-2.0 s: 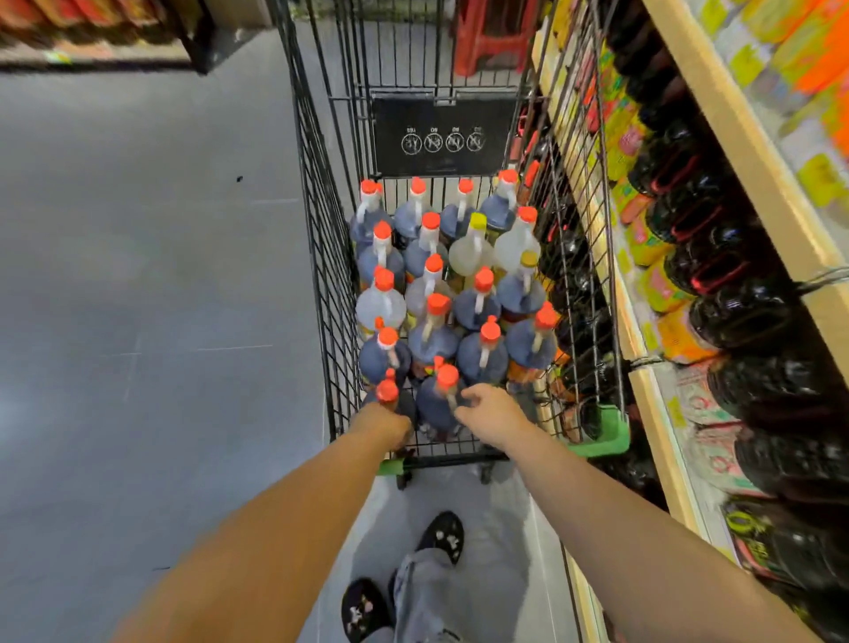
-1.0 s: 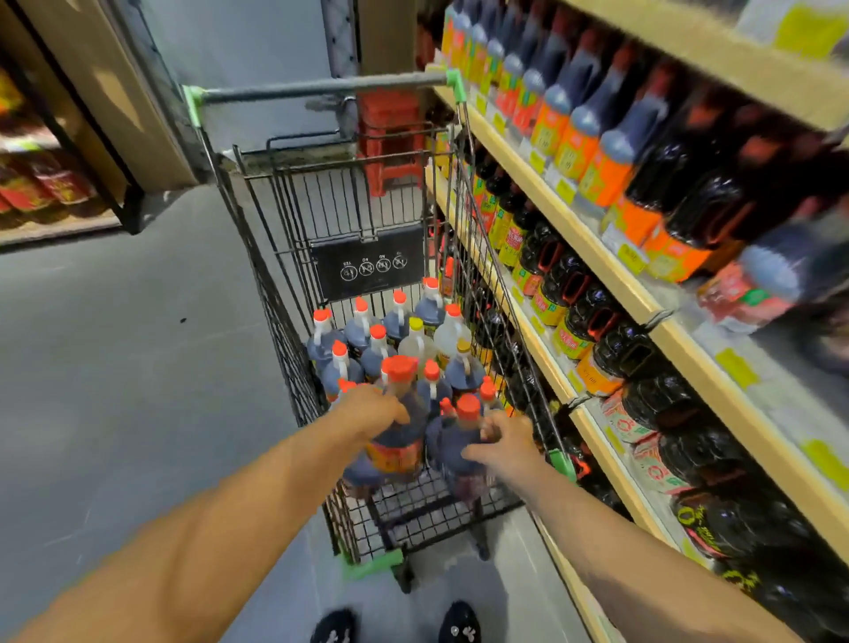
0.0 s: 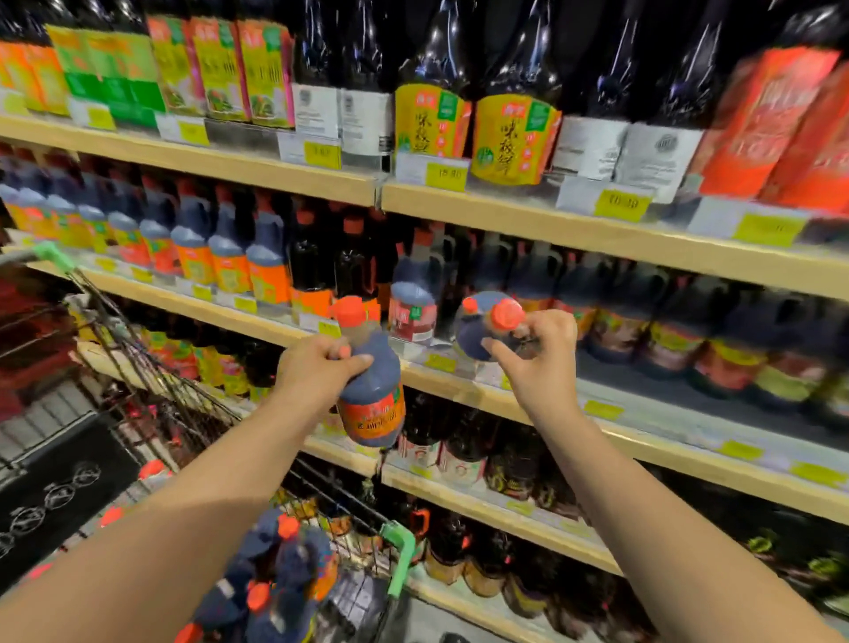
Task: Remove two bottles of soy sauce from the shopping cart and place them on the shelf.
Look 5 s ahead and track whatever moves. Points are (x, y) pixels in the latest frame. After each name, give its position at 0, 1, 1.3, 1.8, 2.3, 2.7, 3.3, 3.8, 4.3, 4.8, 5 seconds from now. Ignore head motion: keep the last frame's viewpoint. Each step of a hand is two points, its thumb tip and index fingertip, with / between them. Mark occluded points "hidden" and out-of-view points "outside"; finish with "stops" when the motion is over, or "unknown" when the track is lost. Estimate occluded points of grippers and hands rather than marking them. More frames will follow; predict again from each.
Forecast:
soy sauce jug with pinkish-red label: (484, 326) (473, 300) stops
soy sauce jug with orange label: (367, 381) (382, 349) (398, 365) (474, 380) (544, 334) (541, 323) (527, 322) (512, 336) stops
left hand: (367, 355)/(337, 368) (385, 323)/(365, 325) (416, 317)/(418, 309) (518, 304)/(522, 306) (465, 366)/(477, 358) (461, 404)/(455, 387) (459, 418)/(454, 394) (239, 621)/(240, 617) outside (292, 616)/(294, 632) (295, 612)/(301, 620)
right hand: (488, 345)/(519, 346) (465, 295)/(496, 274) (459, 359)/(475, 344) (441, 403)/(504, 366) (527, 366)/(571, 326) (515, 350)/(554, 337) (510, 361)/(547, 345) (315, 540)/(323, 533) (294, 609)/(299, 596) (306, 579)/(307, 567) (297, 584)/(300, 575)

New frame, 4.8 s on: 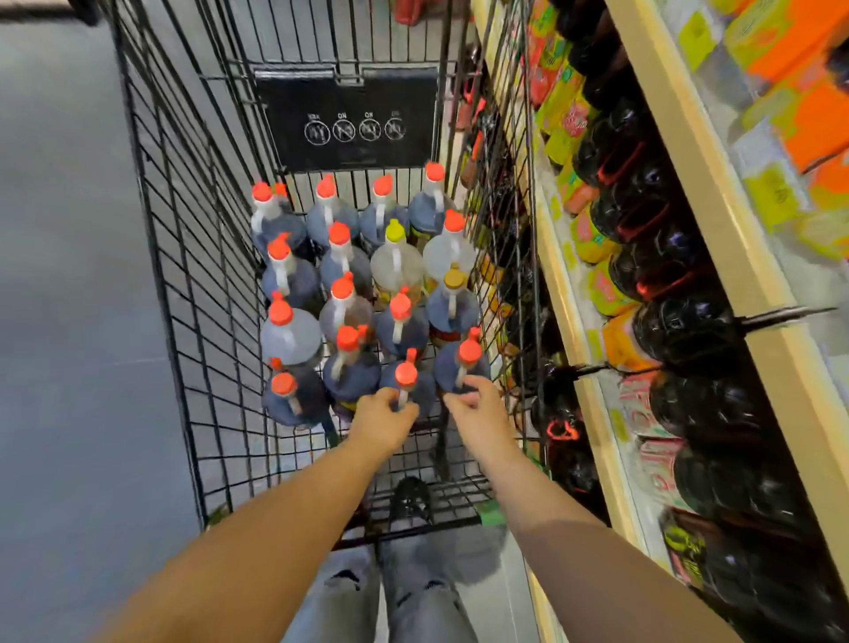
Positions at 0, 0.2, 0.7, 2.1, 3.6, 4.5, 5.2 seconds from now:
soy sauce jug with orange label: (462, 367) (460, 368) (470, 407) hidden outside stops
soy sauce jug with brown and yellow label: (406, 387) (406, 388) (401, 398) outside outside outside outside
left hand: (414, 406)/(406, 416) (419, 403)/(417, 414) (412, 386)/(405, 404) outside unknown
right hand: (445, 394)/(454, 383) (437, 387)/(444, 384) (467, 409)/(484, 418) unknown

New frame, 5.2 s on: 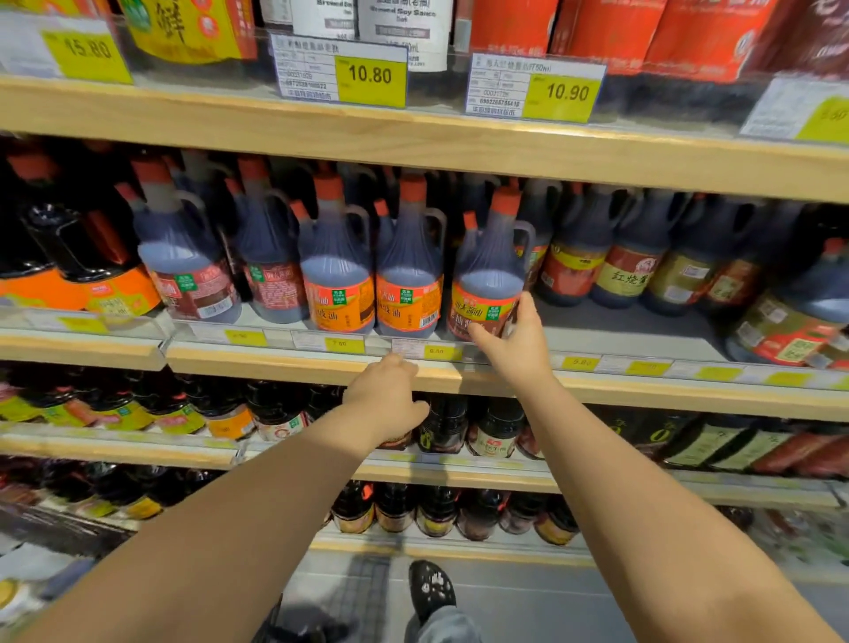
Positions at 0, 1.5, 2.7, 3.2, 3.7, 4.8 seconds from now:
soy sauce jug with brown and yellow label: hidden outside outside (576, 412) (595, 299) (552, 274)
soy sauce jug with red and yellow label and white neck: hidden outside outside (342, 580) (517, 431) (553, 407)
left hand: (424, 396)/(414, 367) outside outside (354, 451)/(337, 460) (507, 382)/(491, 380) (526, 344)/(521, 354)
right hand: (466, 326)/(500, 295) outside (107, 632)/(159, 637) (565, 417)/(611, 395) (586, 292)/(624, 287) (571, 318)/(591, 305)

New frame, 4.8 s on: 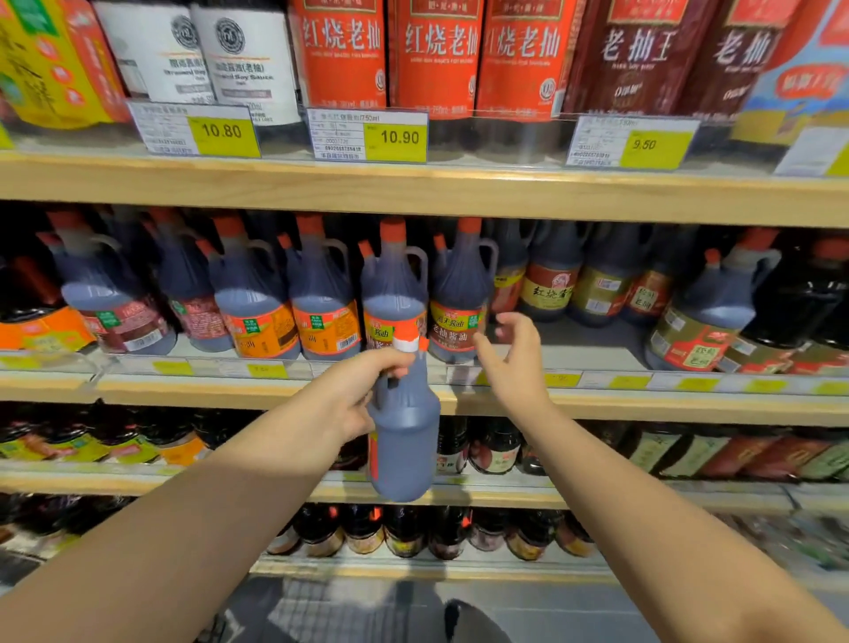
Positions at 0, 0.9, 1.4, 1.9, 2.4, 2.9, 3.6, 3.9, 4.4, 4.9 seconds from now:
soy sauce jug with red and yellow label and white neck: (403, 424) (555, 346) (528, 308) stops
soy sauce jug with gold cap: (7, 634) (7, 634) (7, 634) (7, 634) (7, 634) (7, 634) (7, 634) (2, 632) outside outside
left hand: (413, 363)/(399, 374) (548, 313)/(578, 331) (473, 373)/(463, 347) (474, 387)/(466, 358) (369, 482)/(370, 469) outside outside outside outside outside
right hand: (474, 335)/(494, 322) (515, 374)/(565, 328) (500, 338)/(539, 306) (508, 341)/(522, 310) (407, 449)/(429, 474) outside outside outside outside outside

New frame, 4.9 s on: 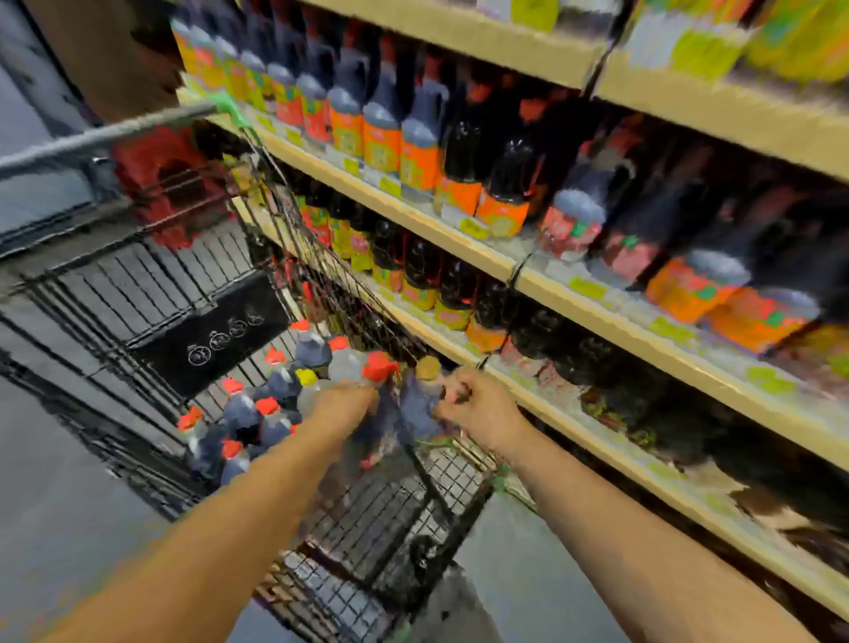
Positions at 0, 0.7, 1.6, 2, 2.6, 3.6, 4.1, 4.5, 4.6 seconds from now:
soy sauce jug with gold cap: (423, 399) outside outside outside outside outside stops
soy sauce jug with red and olive label: (374, 404) (700, 562) outside outside outside outside outside outside outside
left hand: (372, 399)/(367, 405) (722, 517)/(715, 504) outside outside outside outside outside outside outside
right hand: (438, 409)/(460, 403) outside outside outside outside outside outside unknown

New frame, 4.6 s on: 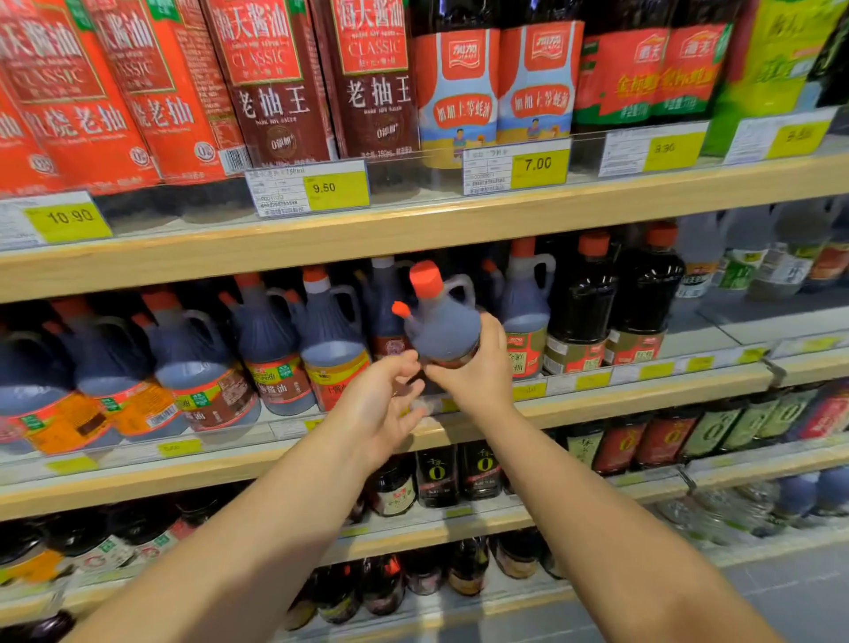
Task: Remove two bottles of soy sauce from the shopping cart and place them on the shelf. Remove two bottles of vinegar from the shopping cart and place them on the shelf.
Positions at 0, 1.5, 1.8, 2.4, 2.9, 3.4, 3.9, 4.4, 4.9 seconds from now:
left hand: (419, 369)/(428, 351) (399, 384)/(402, 363) (230, 596)/(247, 580) outside outside outside outside outside outside
right hand: (423, 360)/(463, 315) (477, 364)/(485, 343) (303, 559)/(312, 550) outside outside outside outside outside outside

